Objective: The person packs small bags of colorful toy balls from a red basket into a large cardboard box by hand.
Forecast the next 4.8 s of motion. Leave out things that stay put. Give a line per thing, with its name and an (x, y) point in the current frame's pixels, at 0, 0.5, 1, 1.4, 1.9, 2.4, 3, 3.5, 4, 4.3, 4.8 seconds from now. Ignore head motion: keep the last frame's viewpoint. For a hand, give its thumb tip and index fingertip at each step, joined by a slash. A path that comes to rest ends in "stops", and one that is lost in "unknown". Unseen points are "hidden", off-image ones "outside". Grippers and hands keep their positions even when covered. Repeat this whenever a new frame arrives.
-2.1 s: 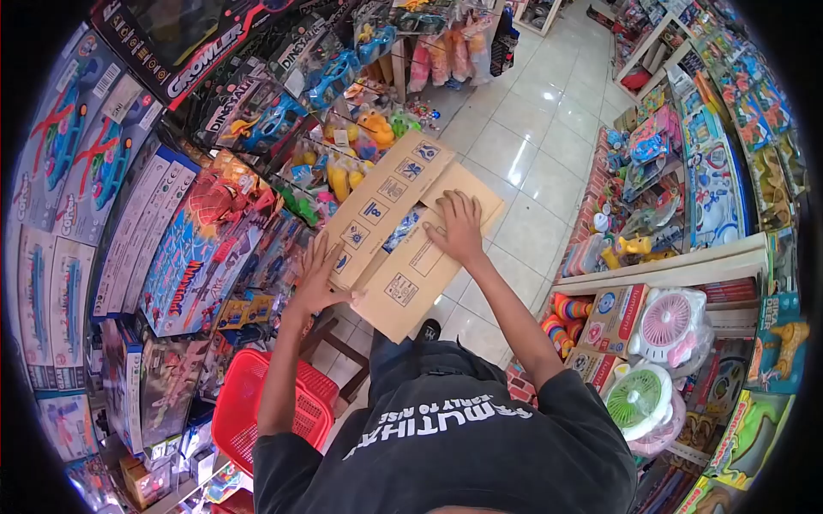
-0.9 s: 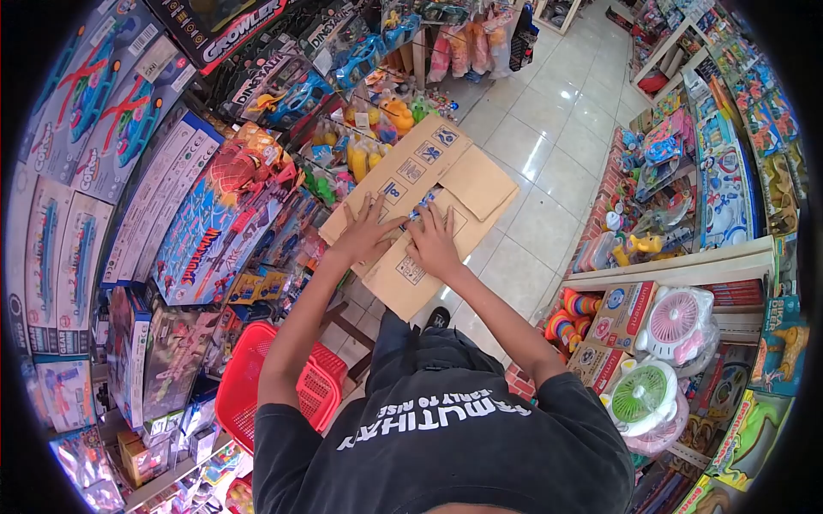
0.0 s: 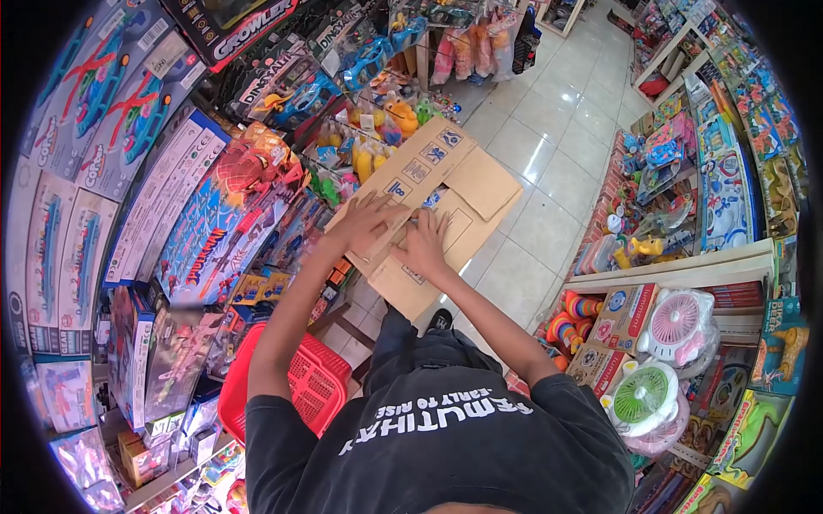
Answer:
left hand: (385, 229)/(403, 209) (385, 219)/(392, 197) (387, 215)/(401, 199) (389, 209)/(401, 196) (390, 203)/(403, 192) (388, 205)/(401, 193) (383, 204)/(396, 193) (379, 206)/(395, 195) (380, 208)/(397, 198) (381, 213)/(397, 204) (372, 196)/(386, 197)
right hand: (394, 244)/(408, 223) (393, 244)/(404, 233) (393, 246)/(403, 235) (388, 245)/(399, 239) (388, 255)/(401, 253) (382, 237)/(395, 226) (370, 256)/(375, 244) (366, 252)/(379, 248) (353, 269)/(359, 260) (343, 266)/(351, 258) (376, 233)/(386, 219)

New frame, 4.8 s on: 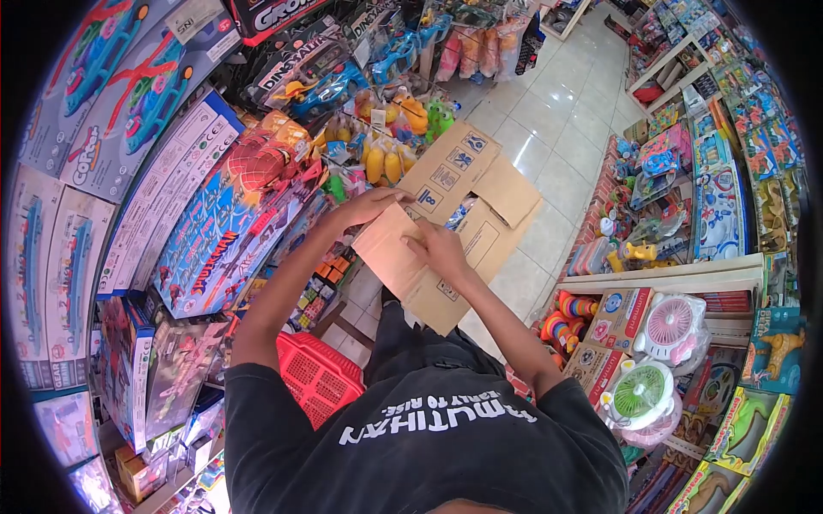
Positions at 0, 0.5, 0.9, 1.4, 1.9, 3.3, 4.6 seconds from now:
left hand: (403, 200)/(414, 201) (405, 221)/(396, 201) (403, 219)/(395, 194) (402, 219)/(390, 196) (415, 250)/(384, 216) (399, 226)/(368, 190) (390, 231)/(370, 204)
right hand: (407, 239)/(417, 224) (406, 236)/(422, 227) (435, 242)/(440, 233) (451, 269)/(463, 232) (468, 265)/(473, 235) (500, 210)/(512, 186) (528, 218)/(528, 206)

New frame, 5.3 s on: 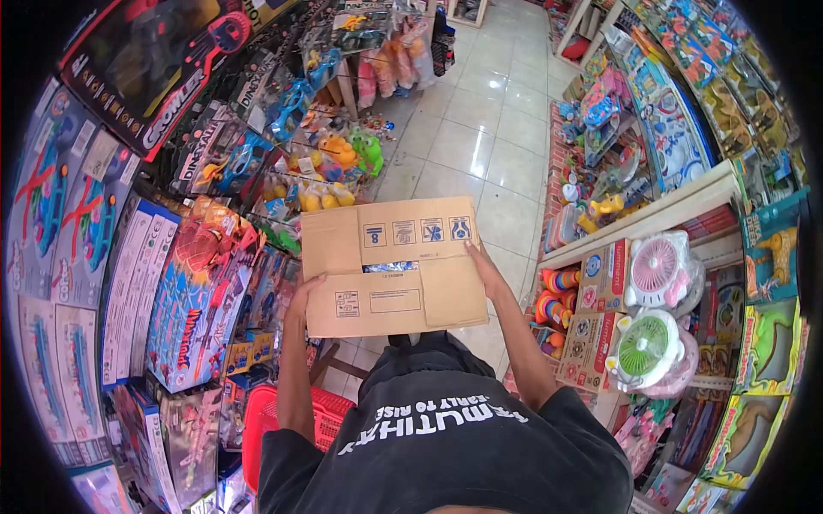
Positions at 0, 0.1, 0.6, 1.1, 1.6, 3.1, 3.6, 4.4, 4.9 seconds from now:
closed printed cardboard box: (392, 267) (401, 272) (468, 237) (536, 195) (548, 146) (563, 42) (553, 49) (533, 80) (532, 80)
left hand: (323, 277)/(323, 261) (330, 277)/(325, 257) (392, 214)/(395, 210) (482, 162)/(475, 159) (507, 110)/(501, 113) (540, 15)/(536, 19) (536, 21)/(534, 26) (524, 61)/(518, 60) (523, 64)/(514, 59)
right hand: (468, 241)/(467, 232) (477, 251)/(472, 245) (563, 243)/(545, 235) (610, 206)/(593, 205) (611, 156)/(597, 156) (597, 50)/(593, 55) (579, 62)/(578, 68) (553, 85)/(556, 95) (552, 85)/(554, 95)

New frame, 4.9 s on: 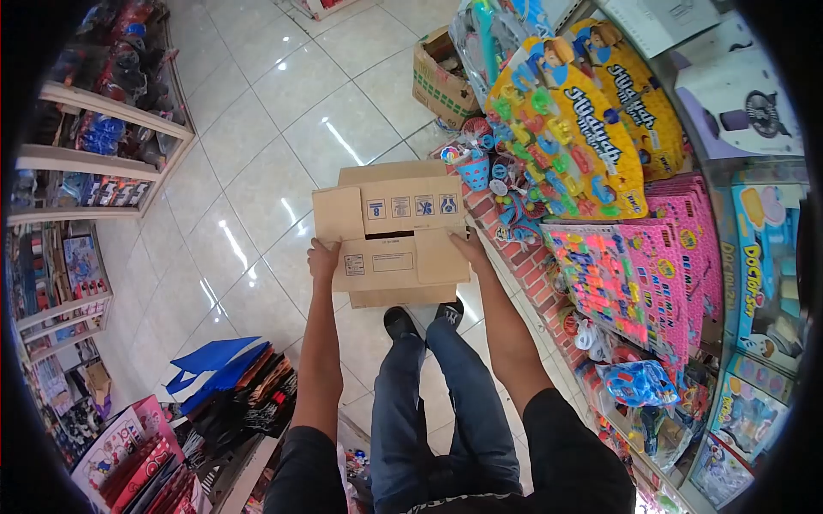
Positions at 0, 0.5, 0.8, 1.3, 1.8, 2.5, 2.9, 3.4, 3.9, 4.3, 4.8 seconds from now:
left hand: (341, 241)/(313, 238) (377, 332)/(364, 320) (366, 415)/(358, 406) (385, 376)/(382, 361) (464, 398)/(468, 385) (532, 443)/(536, 432) (544, 465)/(548, 458) (582, 477)/(583, 470) (587, 486)/(587, 480) (596, 508)/(596, 504) (607, 500)/(607, 497)
right hand: (448, 231)/(460, 223) (465, 323)/(475, 311) (486, 395)/(491, 388) (514, 431)/(510, 422) (525, 473)/(518, 465) (508, 511)/(502, 503) outside/(487, 509) outside outside outside outside

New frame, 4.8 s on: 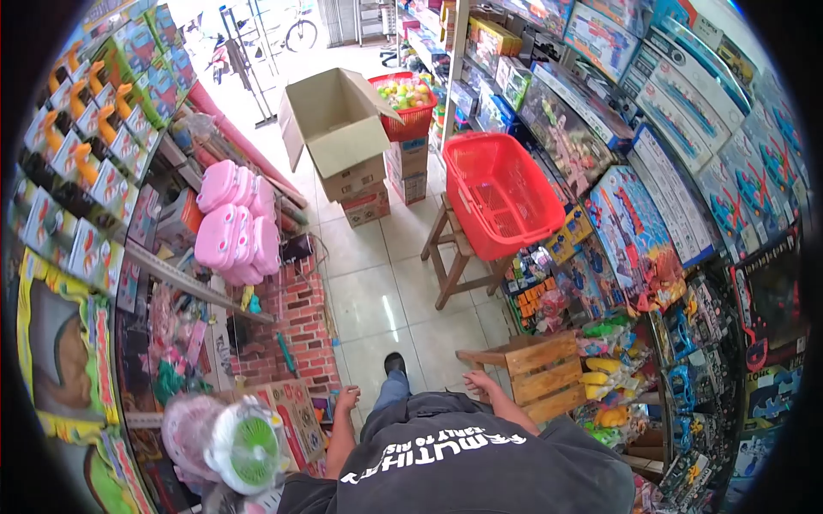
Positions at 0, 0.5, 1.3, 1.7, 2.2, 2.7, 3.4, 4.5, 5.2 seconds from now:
large open cardboard box: (337, 125) (337, 125) (337, 125) (336, 131) (335, 134) (332, 145) (335, 175) (436, 383) (512, 462)
left hand: (359, 389)/(357, 384) (325, 320)/(326, 318) (319, 171)/(316, 171) (306, 135)/(289, 133) (306, 144)/(297, 137) (296, 169)/(287, 158) (291, 249)/(273, 230) (430, 500)/(405, 482) outside
right hand: (461, 374)/(462, 376) (432, 287)/(432, 289) (402, 151)/(407, 147) (376, 114)/(385, 102) (375, 123)/(378, 113) (378, 141)/(384, 128) (406, 205)/(410, 185) (532, 439)/(535, 420) (596, 513)/(602, 499)

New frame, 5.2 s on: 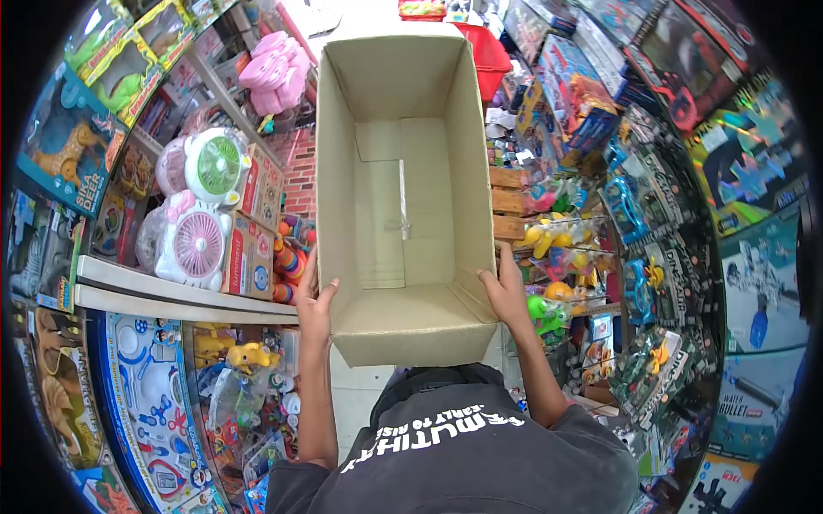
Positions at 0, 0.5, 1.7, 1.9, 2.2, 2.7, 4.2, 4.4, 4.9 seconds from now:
large open cardboard box: (405, 195) (499, 193) (511, 173) stops
left hand: (337, 285)/(319, 248) (450, 238)/(435, 199) (393, 380)/(387, 377) (372, 397)/(373, 398) (355, 383)/(355, 383) (331, 331)/(326, 329) (377, 96)/(378, 102) (405, 68)/(407, 76) (432, 31)/(433, 39)
right hand: (483, 271)/(491, 244) (578, 233)/(581, 213) (395, 334)/(387, 329) (423, 325)/(422, 324) (427, 320)/(430, 320) (370, 268)/(375, 270) (423, 106)/(422, 109) (438, 92)/(438, 96) (462, 78)/(462, 85)

